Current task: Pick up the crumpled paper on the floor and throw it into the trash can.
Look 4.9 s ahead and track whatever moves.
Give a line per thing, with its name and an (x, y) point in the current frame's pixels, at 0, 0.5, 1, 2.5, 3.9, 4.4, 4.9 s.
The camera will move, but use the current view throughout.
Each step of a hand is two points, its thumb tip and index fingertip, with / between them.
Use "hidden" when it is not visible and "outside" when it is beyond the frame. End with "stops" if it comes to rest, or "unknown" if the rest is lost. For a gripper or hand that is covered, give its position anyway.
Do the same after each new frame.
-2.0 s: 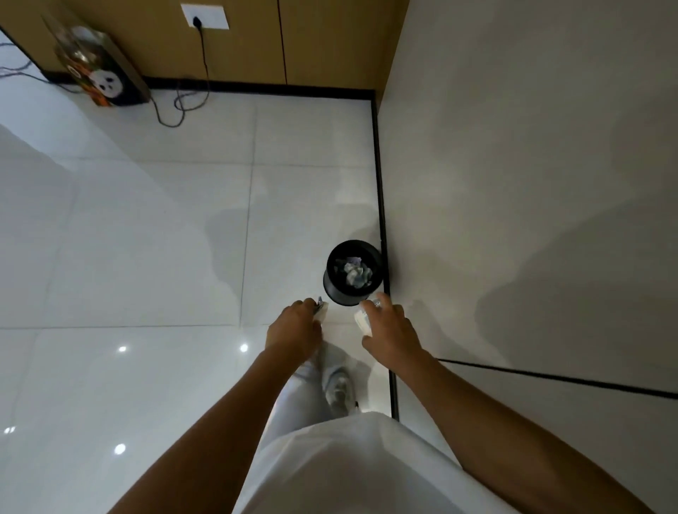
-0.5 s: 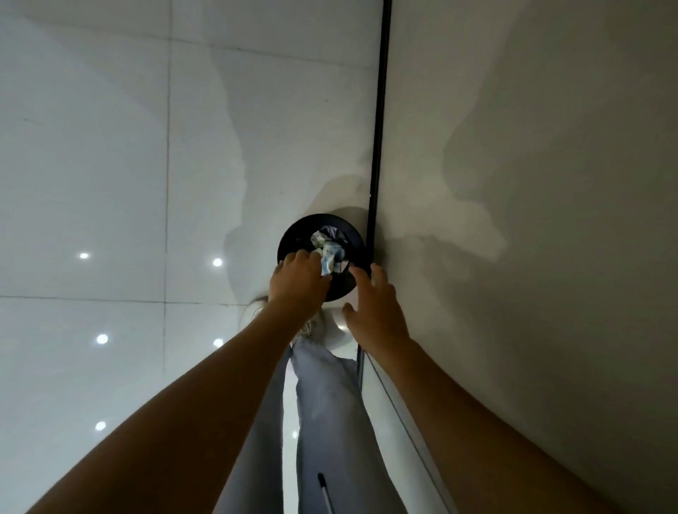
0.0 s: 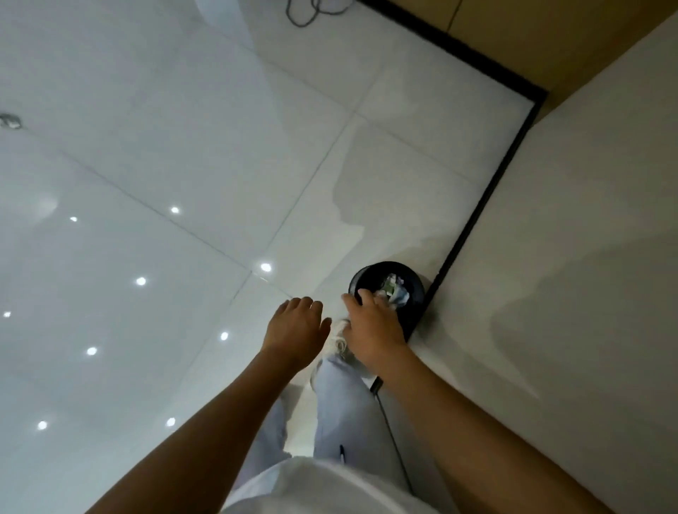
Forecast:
left hand: (329, 315)/(319, 303) (59, 506)/(67, 489) outside outside outside outside outside
right hand: (347, 319)/(346, 290) (86, 478)/(83, 439) outside outside outside outside outside

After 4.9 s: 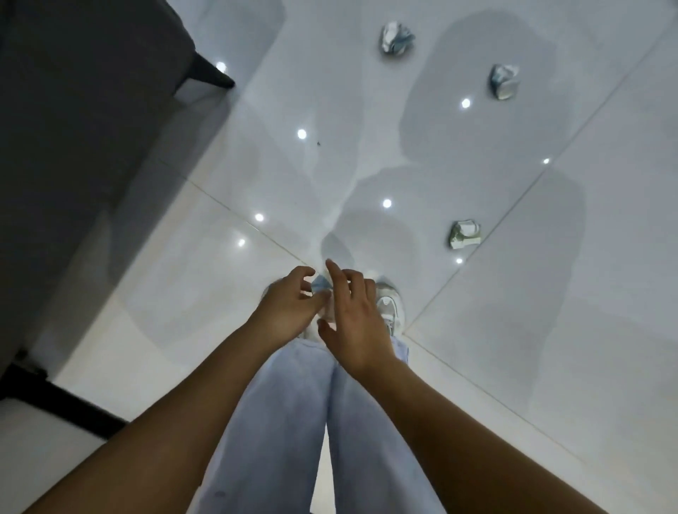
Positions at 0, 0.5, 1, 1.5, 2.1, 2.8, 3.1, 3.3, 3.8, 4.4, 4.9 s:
crumpled blue-white paper cup: (321, 286) (350, 259) (445, 203) (422, 202) (427, 201) outside outside outside outside outside outside
crumpled green-white paper cup: (465, 234) (465, 234) (465, 234) (462, 231) (464, 239) outside outside outside outside outside outside
left hand: (330, 287)/(316, 267) (368, 257)/(372, 213) (488, 193)/(493, 160) (450, 195)/(459, 179) (462, 191)/(473, 179) unknown
right hand: (318, 320)/(329, 265) (411, 318)/(451, 238) (545, 251)/(567, 219) (467, 231)/(486, 214) (478, 232)/(492, 219) unknown

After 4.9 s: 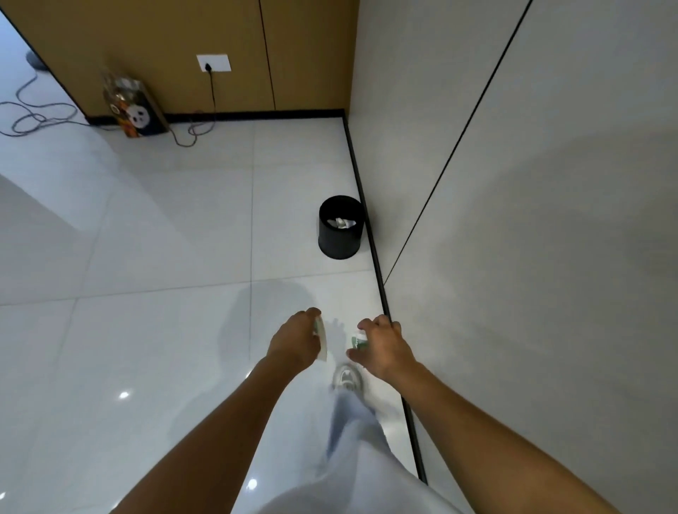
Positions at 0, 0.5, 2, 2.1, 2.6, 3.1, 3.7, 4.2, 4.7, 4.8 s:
crumpled blue-white paper cup: (320, 337) (325, 255) (332, 228) (339, 225) (349, 217) (349, 217) hidden hidden hidden hidden
crumpled green-white paper cup: (359, 342) (363, 232) (338, 191) (338, 191) (338, 191) hidden hidden hidden hidden hidden
left hand: (312, 331)/(318, 309) (323, 211)/(325, 199) (331, 175)/(330, 171) (338, 175)/(335, 170) (333, 169)/(328, 169) (277, 182)/(271, 191) (210, 365)/(205, 380) outside outside outside
right hand: (349, 347)/(360, 322) (355, 222)/(364, 210) (346, 180)/(349, 177) (350, 179)/(353, 176) (342, 171)/(341, 167) (283, 177)/(277, 177) (214, 344)/(197, 346) outside outside outside

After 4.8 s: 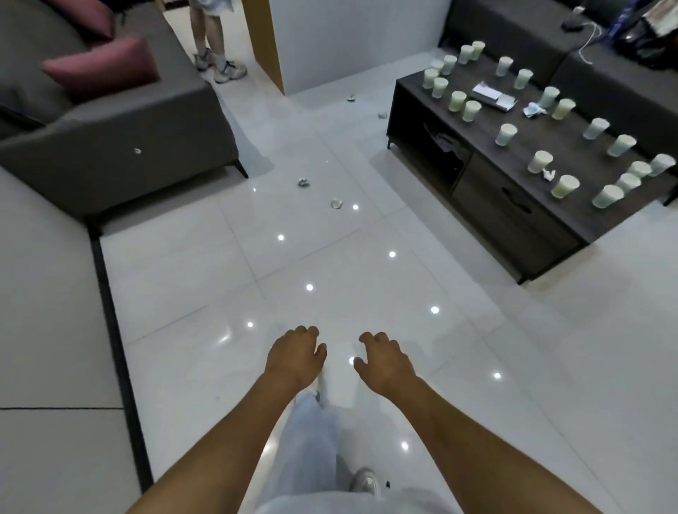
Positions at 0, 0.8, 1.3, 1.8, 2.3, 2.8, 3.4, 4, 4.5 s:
crumpled blue-white paper cup: (303, 183) (303, 183) (303, 183) (303, 183) (303, 183) (303, 183) (295, 169) (307, 150) (313, 174)
left hand: (323, 338)/(316, 331) (275, 153)/(272, 156) (276, 91)/(273, 96) (266, 72)/(266, 78) (276, 107)/(276, 111) (285, 161)/(285, 163) (292, 158)/(292, 160) (308, 149)/(310, 146) (312, 175)/(315, 170)
right hand: (355, 354)/(361, 335) (305, 163)/(311, 162) (302, 101)/(308, 102) (290, 86)/(297, 91) (297, 119)/(302, 122) (298, 177)/(309, 174) (290, 168)/(301, 161) (303, 154)/(317, 151) (331, 198)/(341, 196)

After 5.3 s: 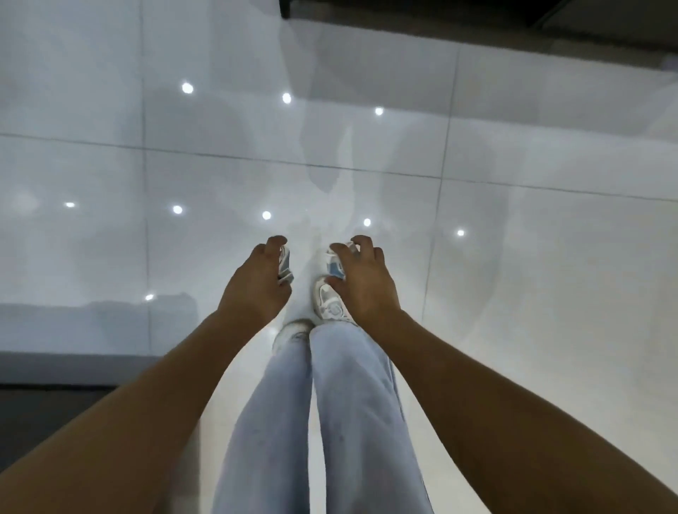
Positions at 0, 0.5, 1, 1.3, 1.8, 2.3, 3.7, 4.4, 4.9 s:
crumpled blue-white paper cup: (284, 265) outside outside hidden hidden hidden outside outside outside
crumpled white and blue paper cup: (338, 262) (530, 452) outside outside outside outside outside outside outside
left hand: (284, 280)/(285, 241) outside/(509, 478) outside outside outside outside outside outside outside
right hand: (328, 273)/(332, 242) outside outside outside outside outside outside outside outside

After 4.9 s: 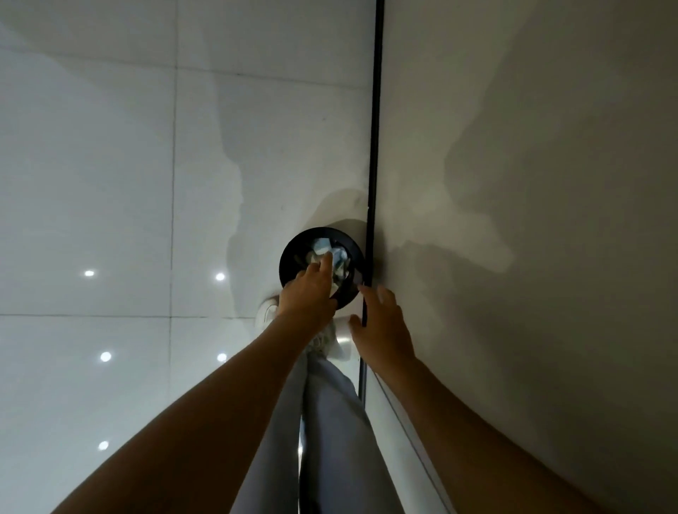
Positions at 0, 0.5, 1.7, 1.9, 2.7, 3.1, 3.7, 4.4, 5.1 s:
left hand: (338, 296)/(329, 248) (270, 344)/(253, 313) outside outside outside outside outside outside outside
right hand: (348, 313)/(358, 280) (284, 345)/(279, 304) outside outside outside outside outside outside outside

